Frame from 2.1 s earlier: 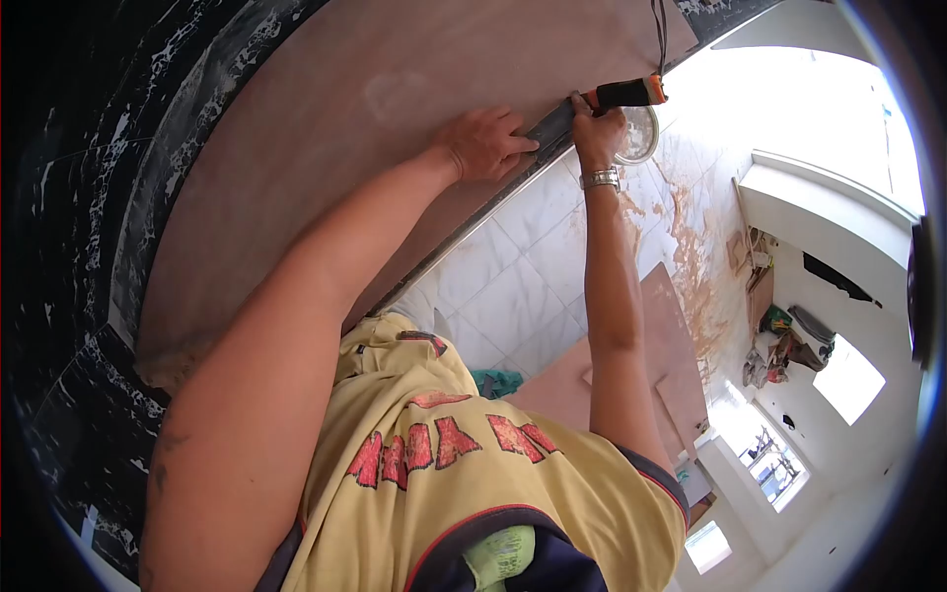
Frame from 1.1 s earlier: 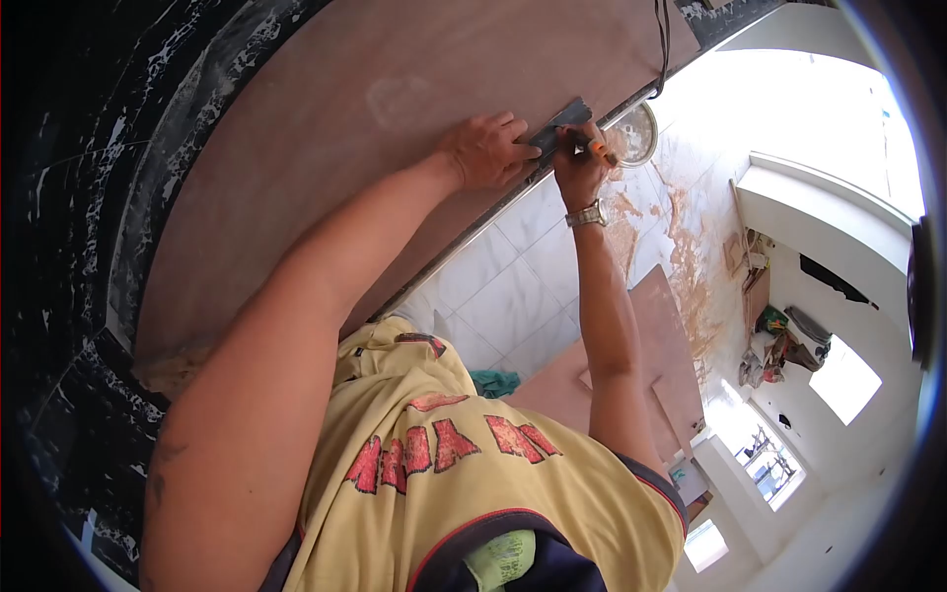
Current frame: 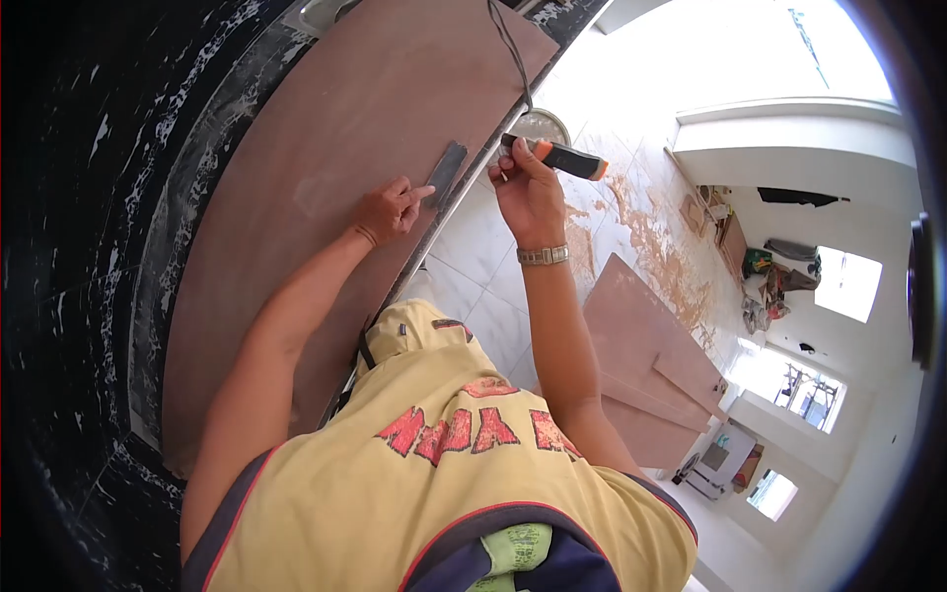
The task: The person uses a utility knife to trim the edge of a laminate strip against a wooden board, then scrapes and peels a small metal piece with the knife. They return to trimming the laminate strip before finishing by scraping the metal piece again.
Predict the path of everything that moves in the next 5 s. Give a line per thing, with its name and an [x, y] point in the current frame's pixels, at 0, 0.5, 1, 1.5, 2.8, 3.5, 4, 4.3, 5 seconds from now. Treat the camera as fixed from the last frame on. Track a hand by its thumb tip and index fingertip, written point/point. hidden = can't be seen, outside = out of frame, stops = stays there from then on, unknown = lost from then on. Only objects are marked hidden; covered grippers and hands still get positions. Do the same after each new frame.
orange and black utility knife: [556, 155] [597, 227] [562, 217] [545, 240] [473, 222] [459, 189] [461, 199] [490, 212] [465, 211]
left hand: [414, 203]/[431, 194] [548, 214]/[555, 199] [530, 226]/[535, 220] [516, 208]/[533, 189] [427, 191]/[427, 179] [424, 200]/[435, 189] [431, 202]/[429, 192] [435, 194]/[427, 186] [419, 195]/[421, 181]
right hand: [520, 140]/[524, 144] [583, 208]/[577, 208] [574, 215]/[546, 203] [569, 263]/[568, 245] [471, 225]/[473, 203] [460, 194]/[459, 175] [462, 211]/[463, 190] [481, 219]/[488, 196] [460, 211]/[462, 188]

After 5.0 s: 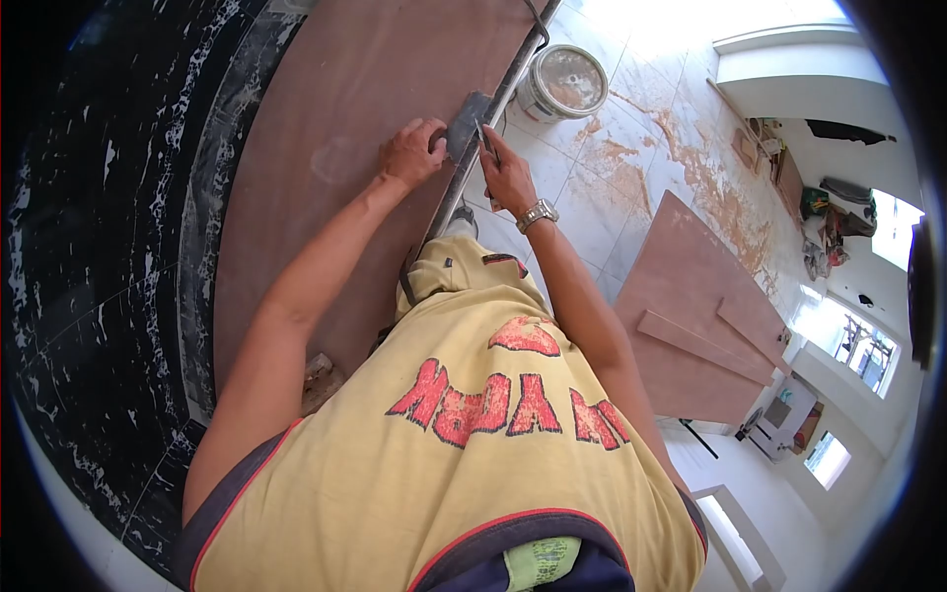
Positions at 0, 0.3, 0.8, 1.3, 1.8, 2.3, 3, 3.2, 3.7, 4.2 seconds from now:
orange and black utility knife: [490, 151] [488, 136] [482, 135] [480, 150] [486, 133] [485, 129] [480, 140] [484, 128] [483, 131] [478, 143]

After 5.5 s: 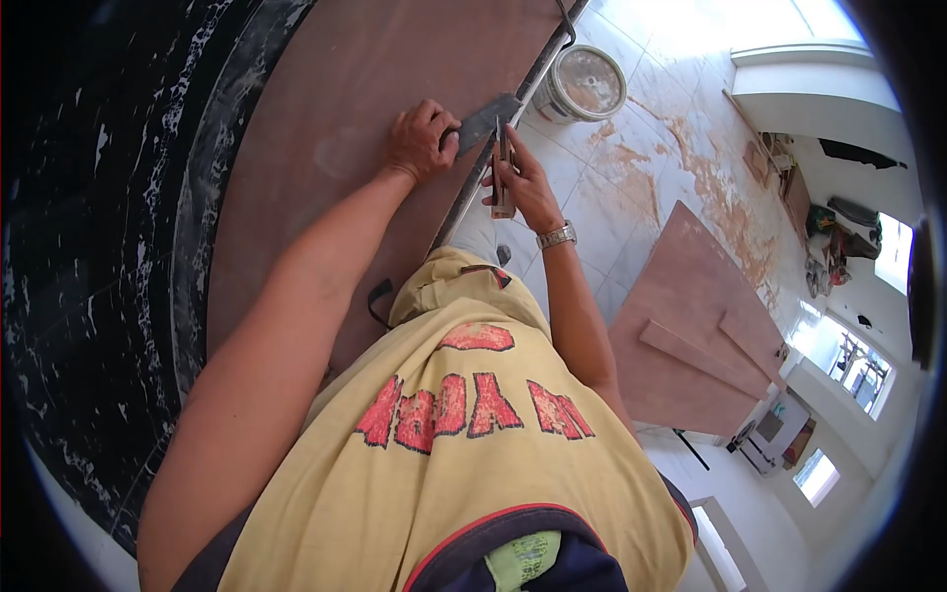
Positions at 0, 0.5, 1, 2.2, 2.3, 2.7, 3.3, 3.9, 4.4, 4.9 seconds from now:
right hand: [502, 158]/[504, 127] [498, 166]/[503, 132] [506, 165]/[521, 129] [494, 149]/[490, 121] [497, 146]/[492, 121] [497, 146]/[496, 117] [501, 135]/[501, 106] [501, 140]/[500, 112] stops

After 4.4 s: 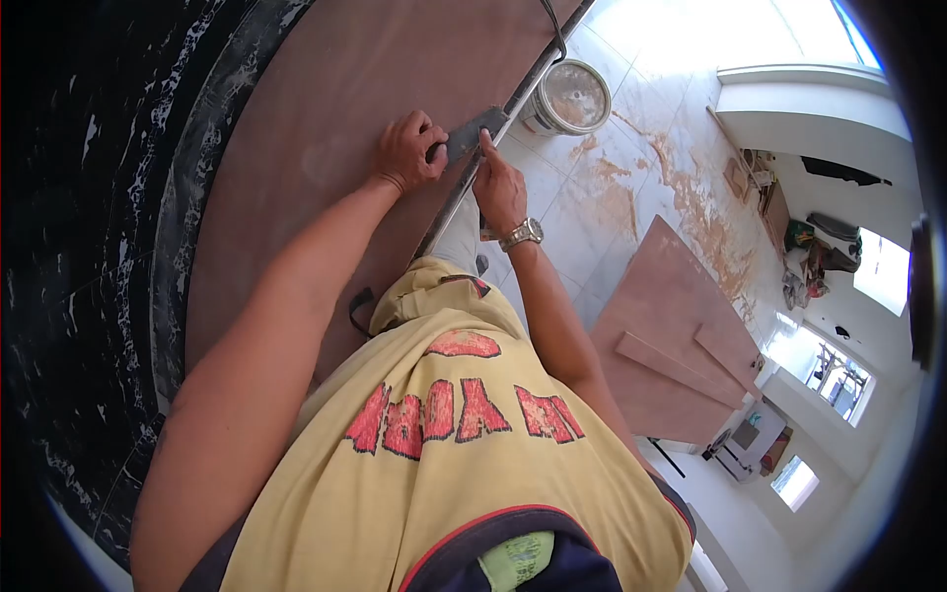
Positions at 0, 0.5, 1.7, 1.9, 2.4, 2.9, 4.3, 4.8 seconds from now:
orange and black utility knife: [484, 200] [487, 194] [496, 174] [494, 176] [505, 177] [496, 194] [488, 199] [485, 207]
right hand: [485, 162]/[483, 132] [488, 156]/[486, 127] [482, 162]/[489, 118] [479, 169]/[487, 122] [499, 163]/[510, 127] [493, 170]/[491, 132] [487, 163]/[486, 129] [477, 152]/[491, 113]

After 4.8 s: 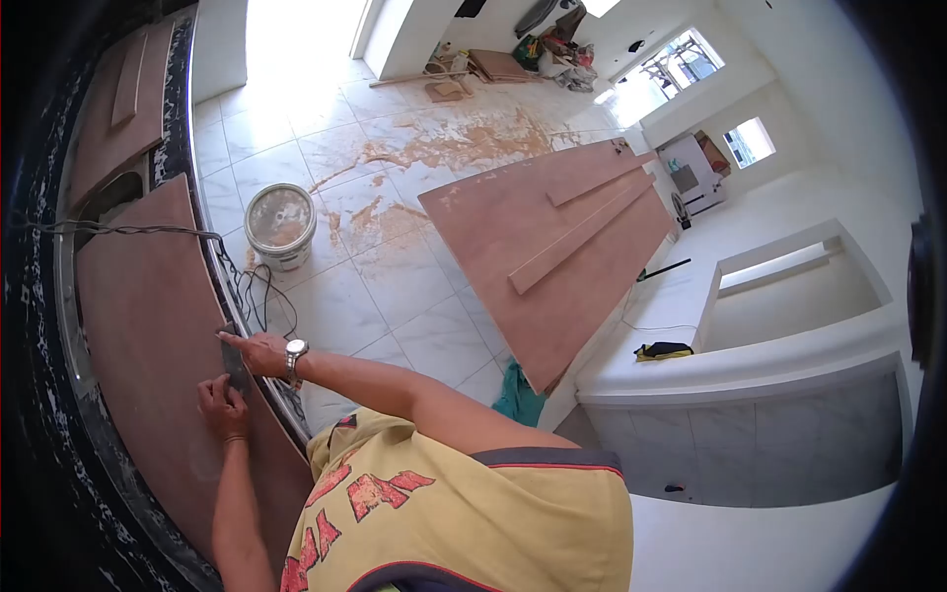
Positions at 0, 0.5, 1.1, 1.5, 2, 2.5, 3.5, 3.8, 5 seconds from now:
right hand: [246, 360]/[224, 331] [257, 366]/[233, 341] [246, 356]/[228, 335] [250, 363]/[231, 342] [267, 375]/[239, 351] [251, 357]/[227, 333] [249, 358]/[227, 341] stops

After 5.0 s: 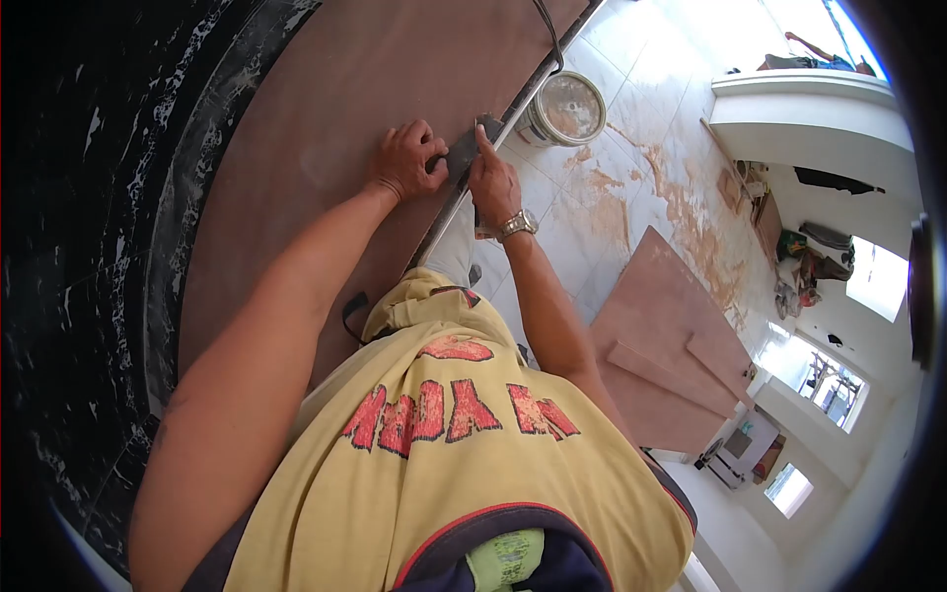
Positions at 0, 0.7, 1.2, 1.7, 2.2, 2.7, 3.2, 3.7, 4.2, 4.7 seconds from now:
orange and black utility knife: [481, 204] [497, 214] [489, 225] [481, 236] [483, 229] [482, 222] [482, 229] [490, 204] [490, 215] [488, 203]
right hand: [481, 158]/[479, 128] [487, 165]/[481, 125] [488, 172]/[481, 128] [477, 185]/[477, 147] [478, 179]/[478, 141] [476, 175]/[478, 137] [478, 184]/[477, 148] [481, 166]/[480, 131] [482, 172]/[479, 138] [484, 160]/[482, 129]

